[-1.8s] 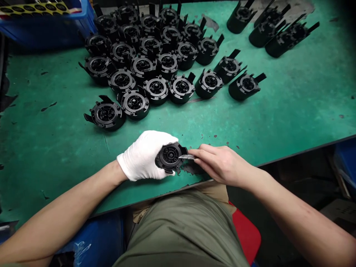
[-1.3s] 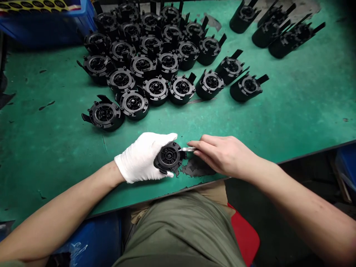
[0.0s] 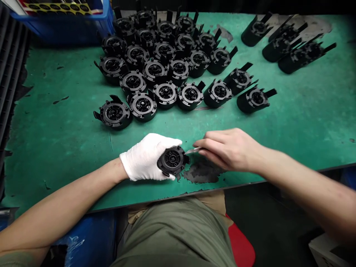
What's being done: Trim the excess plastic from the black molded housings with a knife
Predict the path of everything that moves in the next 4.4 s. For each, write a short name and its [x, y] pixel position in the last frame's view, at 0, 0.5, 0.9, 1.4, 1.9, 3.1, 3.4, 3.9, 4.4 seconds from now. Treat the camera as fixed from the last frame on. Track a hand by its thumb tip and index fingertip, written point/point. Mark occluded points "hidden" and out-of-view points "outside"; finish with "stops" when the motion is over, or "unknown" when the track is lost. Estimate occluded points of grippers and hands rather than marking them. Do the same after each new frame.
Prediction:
black round molded housing: [173, 160] [173, 158] [173, 159] [172, 158] [173, 157] [173, 154] [172, 150] [171, 151] [173, 154]
slim metal utility knife: [195, 151] [182, 172] [193, 174] [194, 180] [198, 175] [203, 167] [203, 166] [202, 165] [197, 152]
left hand: [175, 175]/[182, 146] [180, 177]/[177, 150] [179, 178]/[177, 150] [178, 176]/[178, 151] [177, 176]/[177, 147] [174, 175]/[174, 138] [172, 168]/[170, 131] [168, 164]/[173, 133] [174, 173]/[179, 138]
right hand: [200, 153]/[196, 149] [189, 174]/[184, 170] [191, 175]/[186, 173] [192, 182]/[186, 171] [195, 179]/[191, 165] [198, 170]/[195, 155] [198, 170]/[195, 155] [198, 170]/[195, 155] [204, 157]/[194, 147]

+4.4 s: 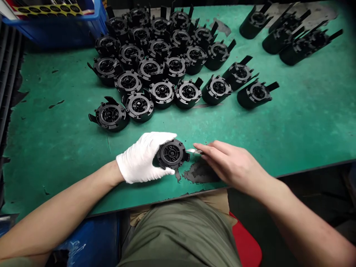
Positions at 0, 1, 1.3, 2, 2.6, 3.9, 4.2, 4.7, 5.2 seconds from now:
black round molded housing: [172, 154] [172, 154] [172, 154] [167, 148] [166, 159] [162, 160] [163, 159] stops
slim metal utility knife: [197, 151] [186, 152] [187, 152] [191, 145] [186, 150] [189, 143] [184, 149] [183, 158] [181, 159]
left hand: [174, 175]/[177, 137] [174, 172]/[177, 138] [174, 173]/[177, 138] [161, 152]/[166, 129] [165, 146]/[172, 140] [166, 147]/[165, 139] [170, 190]/[173, 137] [170, 189]/[175, 141] [172, 187]/[174, 142]
right hand: [205, 157]/[194, 146] [200, 150]/[187, 146] [199, 149]/[188, 147] [206, 157]/[195, 141] [198, 151]/[184, 144] [195, 147]/[187, 138] [190, 150]/[185, 144] [192, 164]/[185, 154] [196, 166]/[183, 154]

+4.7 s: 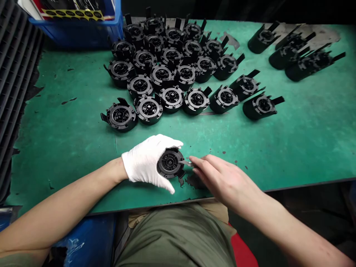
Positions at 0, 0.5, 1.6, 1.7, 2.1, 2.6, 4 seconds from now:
black round molded housing: [170, 162] [171, 163] [170, 163] [170, 162] [169, 156] [166, 157] [165, 155]
slim metal utility knife: [188, 163] [186, 163] [185, 162] [188, 163] [211, 160] [206, 151] [209, 149]
left hand: [173, 193]/[183, 146] [176, 191]/[181, 147] [174, 188]/[181, 145] [175, 187]/[180, 141] [174, 173]/[175, 134] [157, 138]/[160, 126] [158, 139]/[163, 133]
right hand: [197, 170]/[191, 159] [201, 173]/[189, 159] [200, 169]/[189, 158] [202, 170]/[191, 158] [210, 164]/[207, 148] [211, 158]/[209, 146] [214, 157]/[210, 150]

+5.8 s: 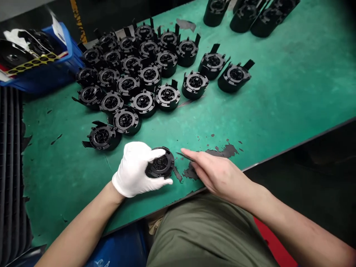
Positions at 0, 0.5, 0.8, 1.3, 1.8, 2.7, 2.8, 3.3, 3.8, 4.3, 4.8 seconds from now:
black round molded housing: [160, 164] [161, 158] [160, 159] [162, 157] [161, 157] [162, 156] [161, 156] [162, 156] [154, 151] [155, 161] [158, 169]
slim metal utility knife: [186, 156] [184, 164] [178, 167] [174, 166] [175, 165] [173, 166] [172, 164] [173, 165] [188, 148] [183, 158] [166, 159]
left hand: [173, 182]/[164, 150] [173, 175]/[165, 141] [171, 173]/[164, 143] [171, 170]/[166, 141] [172, 169]/[164, 142] [171, 169]/[165, 143] [172, 168]/[165, 142] [171, 170]/[165, 142] [164, 165]/[147, 135] [155, 171]/[157, 153] [152, 153]/[159, 149]
right hand: [195, 165]/[183, 152] [191, 168]/[185, 165] [186, 171]/[182, 173] [186, 171]/[181, 173] [179, 169]/[183, 177] [175, 168]/[184, 179] [176, 165]/[184, 176] [185, 167]/[182, 173] [188, 155]/[181, 142] [182, 164]/[175, 153] [177, 164]/[169, 160]

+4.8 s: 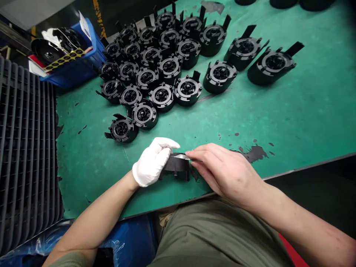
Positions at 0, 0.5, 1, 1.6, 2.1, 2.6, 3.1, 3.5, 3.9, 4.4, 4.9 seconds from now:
slim metal utility knife: [184, 156] [183, 157] [182, 160] [184, 161] [183, 160] [182, 165] [180, 183] [182, 160] [184, 193] [216, 150] [186, 159]
right hand: [195, 163]/[186, 157] [197, 162]/[188, 156] [197, 163]/[191, 159] [199, 169]/[191, 161] [196, 164]/[193, 160] [198, 167]/[191, 162] [197, 183]/[188, 176] [197, 162]/[190, 157] [198, 192]/[191, 187] [207, 153]/[195, 140] [199, 163]/[192, 159]

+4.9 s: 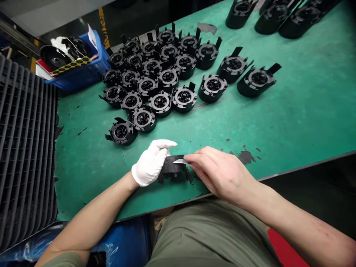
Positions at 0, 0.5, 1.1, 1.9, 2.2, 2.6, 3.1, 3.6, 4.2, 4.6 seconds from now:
black round molded housing: [174, 168] [172, 167] [173, 167] [179, 163] [187, 174] [173, 160] [180, 176] [165, 174] [167, 168] [167, 167]
slim metal utility knife: [181, 161] [180, 168] [181, 183] [191, 152] [192, 154] [199, 159] [197, 165] [191, 188] [190, 153] [176, 150]
left hand: [166, 149]/[173, 144] [166, 150]/[173, 144] [166, 149]/[173, 145] [174, 179]/[172, 143] [192, 203]/[188, 165] [167, 171]/[176, 150] [185, 201]/[181, 168] [163, 179]/[164, 159] [161, 154]/[165, 147] [162, 153]/[163, 147]
right hand: [193, 165]/[187, 161] [193, 168]/[186, 163] [191, 185]/[179, 171] [199, 157]/[191, 147] [195, 161]/[188, 152] [198, 162]/[191, 155] [195, 168]/[189, 163] [189, 194]/[183, 187] [195, 159]/[188, 152] [184, 150]/[179, 147]

